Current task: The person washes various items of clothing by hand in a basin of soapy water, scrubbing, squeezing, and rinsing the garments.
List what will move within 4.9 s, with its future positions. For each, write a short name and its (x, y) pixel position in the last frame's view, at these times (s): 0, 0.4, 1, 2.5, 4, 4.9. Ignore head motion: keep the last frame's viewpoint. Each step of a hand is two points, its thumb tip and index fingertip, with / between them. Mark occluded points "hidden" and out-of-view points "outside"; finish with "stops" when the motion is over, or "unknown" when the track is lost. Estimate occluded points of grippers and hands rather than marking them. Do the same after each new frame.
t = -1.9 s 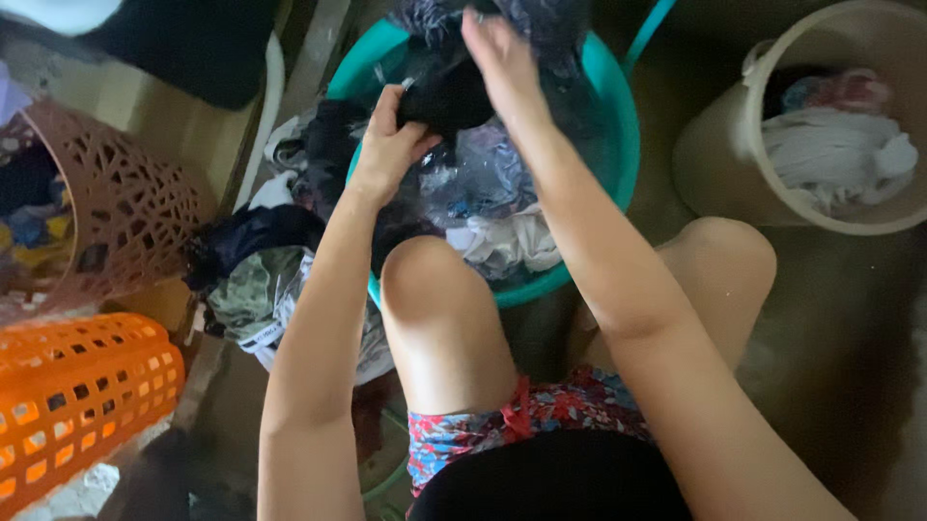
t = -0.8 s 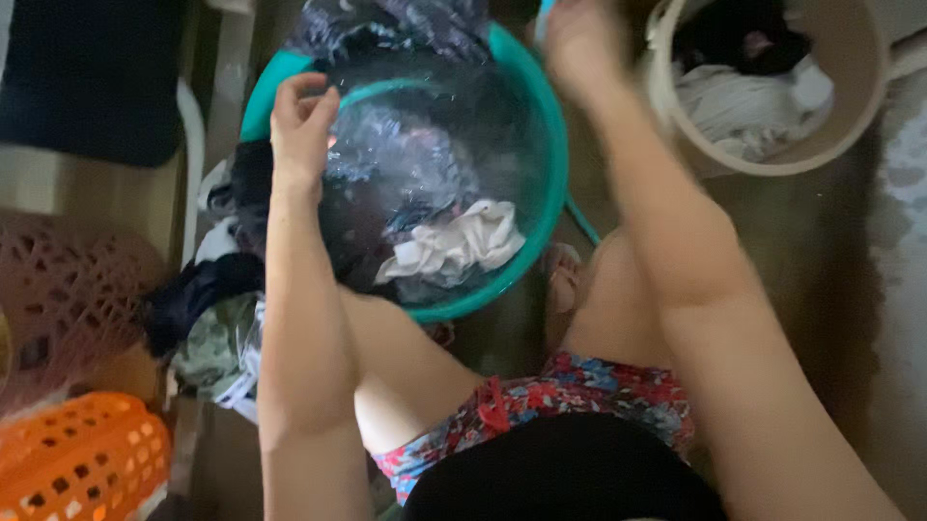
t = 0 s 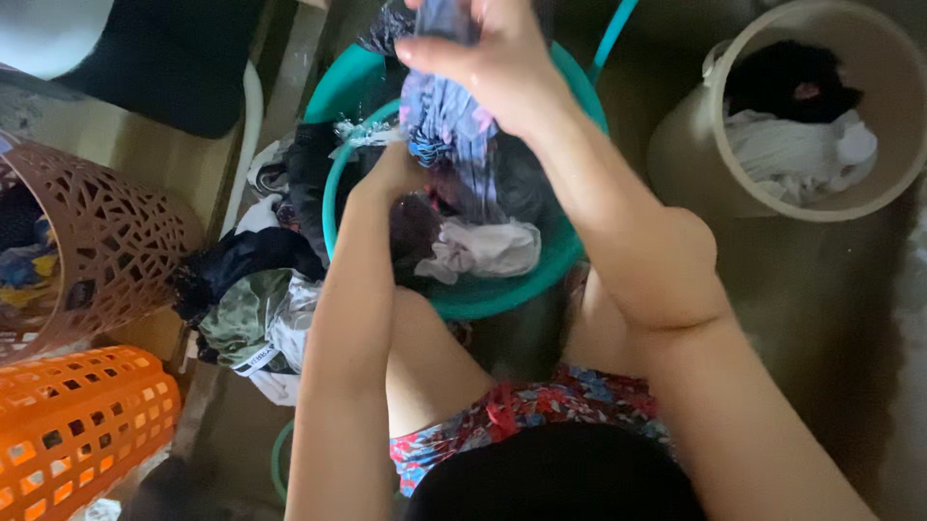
blue patterned garment: (452, 116) (435, 106) (454, 122) (465, 130) hidden hidden
black garment with red stripes: hidden hidden hidden hidden (477, 55) (472, 97)
left hand: (445, 182)/(426, 126) (357, 76)/(340, 54) (388, 185)/(361, 110) (463, 90)/(439, 92) (469, 133)/(421, 86) (390, 134)/(435, 100)
right hand: (407, 54)/(416, 16) (557, 74)/(545, 53) (449, 91)/(449, 79) (477, 54)/(451, 74) (532, 12)/outside (456, 79)/(450, 69)

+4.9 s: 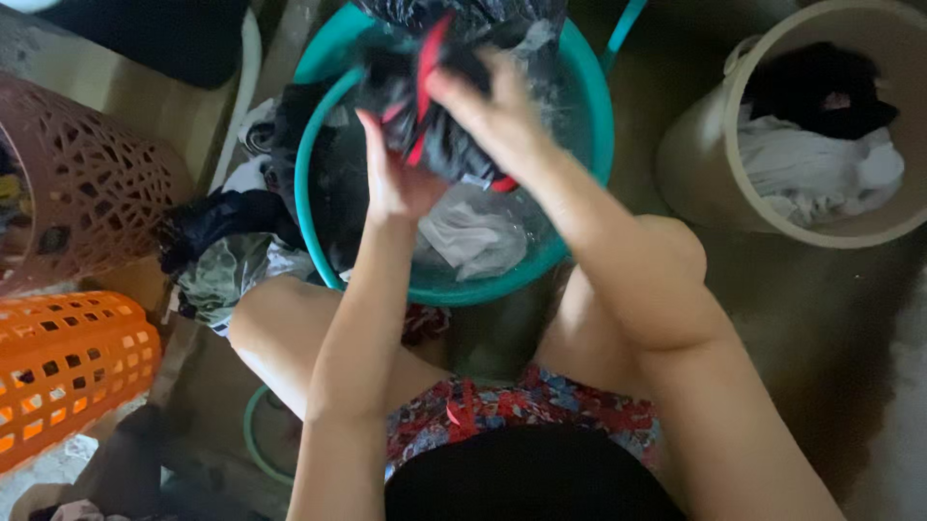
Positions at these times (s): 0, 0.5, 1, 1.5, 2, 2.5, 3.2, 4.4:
black garment with red stripes: (435, 116) (373, 148) outside outside stops
white garment: (472, 234) (472, 234) (430, 166) (514, 118) (463, 174) (553, 117) (515, 78) (811, 141)
left hand: (372, 125)/(427, 89) (326, 88)/(334, 82) outside (464, 193)/(448, 133) (420, 174)/(364, 88) (463, 149)/(457, 120) (414, 143)/(463, 104) (375, 112)/(374, 84)
right hand: (447, 73)/(445, 57) (431, 99)/(410, 110) (468, 229)/(462, 203) (579, 37)/(588, 12) (495, 132)/(512, 117) (614, 12)/(601, 27) (514, 36)/(501, 9) (688, 25)/(673, 44)

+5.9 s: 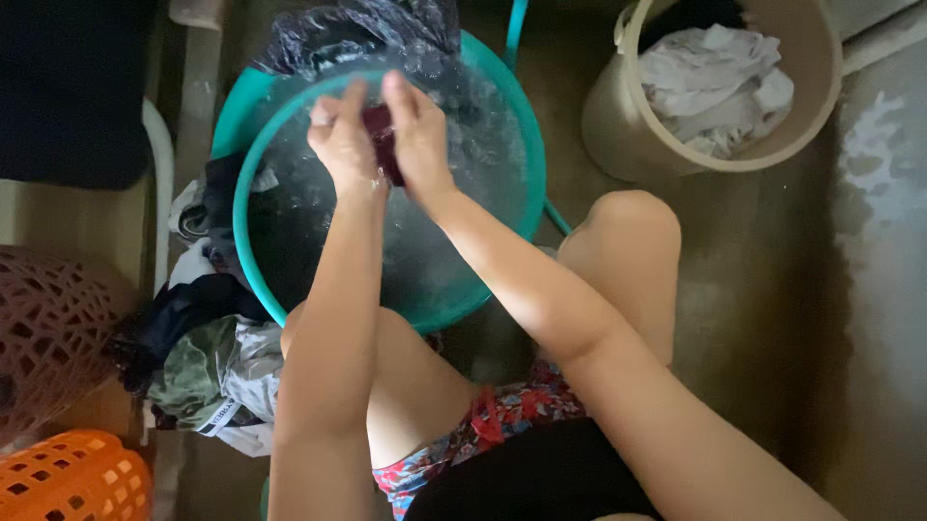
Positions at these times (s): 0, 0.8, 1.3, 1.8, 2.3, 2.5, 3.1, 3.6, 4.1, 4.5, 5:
small dark maroon garment: (382, 142) (71, 189) outside stops
large black garment: (261, 224) (261, 224) (287, 292) (239, 284) (304, 170) (335, 150) (351, 193) (347, 195) (370, 211) (372, 175) (339, 93)
left hand: (353, 85)/(353, 118) (64, 255)/outside (245, 246)/(217, 211) (292, 289)/(261, 248) (281, 133)/(257, 139) (349, 173)/(310, 141) (396, 243)/(387, 209) (284, 188)/(271, 151) (305, 208)/(308, 171) (375, 235)/(293, 158) (283, 105)/(247, 85)
right hand: (391, 95)/(383, 109) (353, 174)/(339, 183) (365, 242)/(370, 240) (276, 152)/(303, 173) outside (423, 109)/(421, 74) (430, 198)/(430, 191) (413, 101)/(409, 68) (421, 175)/(396, 115) (326, 106)/(321, 104) outside/(412, 4)

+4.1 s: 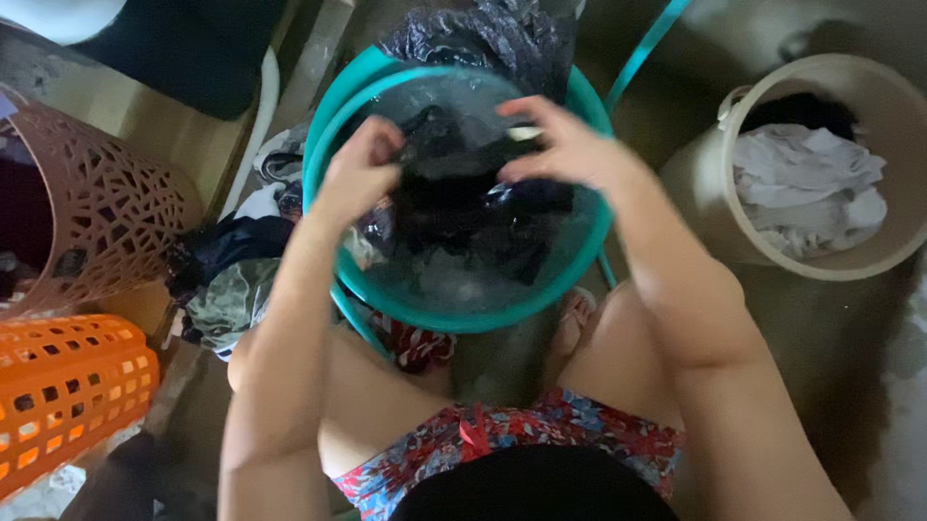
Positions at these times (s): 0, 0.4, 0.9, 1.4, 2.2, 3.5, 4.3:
large black garment: (463, 195) (484, 168) (477, 86) (499, 106) (483, 215) (4, 214) (4, 214)
orange and white garment: (359, 246) (359, 246) (359, 246) (359, 246) (359, 246) (420, 189) (441, 231)
left hand: (396, 178)/(411, 145) (448, 221)/(399, 129) (420, 79)/(396, 52) (452, 185)/(407, 107) (452, 202)/(432, 170) (366, 185)/(362, 158) (373, 210)/(369, 173)
right hand: (511, 178)/(505, 117) (463, 89)/(457, 86) (633, 3)/(573, 19) (600, 14)/(526, 28) (496, 144)/(458, 173) (441, 153)/(441, 167) (403, 136)/(407, 140)

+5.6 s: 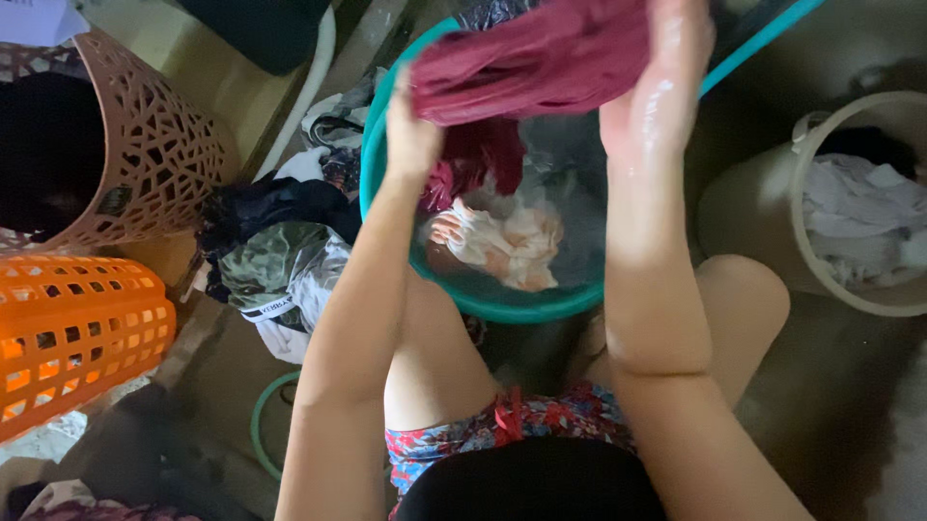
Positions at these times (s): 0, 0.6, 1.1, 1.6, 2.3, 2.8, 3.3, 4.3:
maroon shirt: (521, 72) (506, 138) (481, 141) (497, 73) (543, 89) (484, 162) (225, 118) (72, 194)
orange and white garment: (500, 243) (500, 243) (500, 243) (500, 243) (500, 243) (500, 243) (500, 243) (505, 107)
left hand: (461, 98)/(443, 60) (443, 116)/(434, 66) (437, 183)/(433, 133) (442, 93)/(425, 51) (483, 172)/(484, 89) (486, 138)/(482, 113) (107, 123)/(145, 97) (506, 153)/(496, 112)
right hand: (641, 12)/(625, 0) (569, 79)/(623, 38) (539, 130)/(536, 123) outside (648, 32)/(612, 2) (508, 125)/(485, 118) (496, 142)/(470, 147) outside/(565, 5)

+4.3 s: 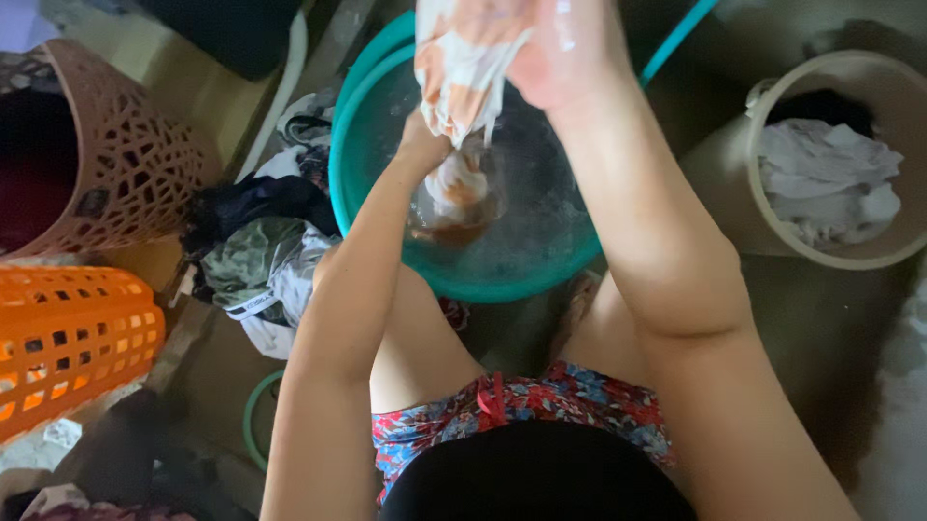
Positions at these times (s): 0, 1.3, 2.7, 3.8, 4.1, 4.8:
orange and white garment: (463, 87) (486, 109) (487, 125) (749, 129) (839, 131) (839, 131)
small white cloth: hidden hidden hidden (484, 208) (484, 208) (478, 161)
left hand: (473, 137)/(461, 98) (432, 72)/(452, 60) (437, 200)/(412, 94) (505, 147)/(506, 102) (434, 145)/(430, 116) (415, 194)/(415, 149)
right hand: outside (524, 65)/(488, 68) (494, 114)/(488, 98) unknown

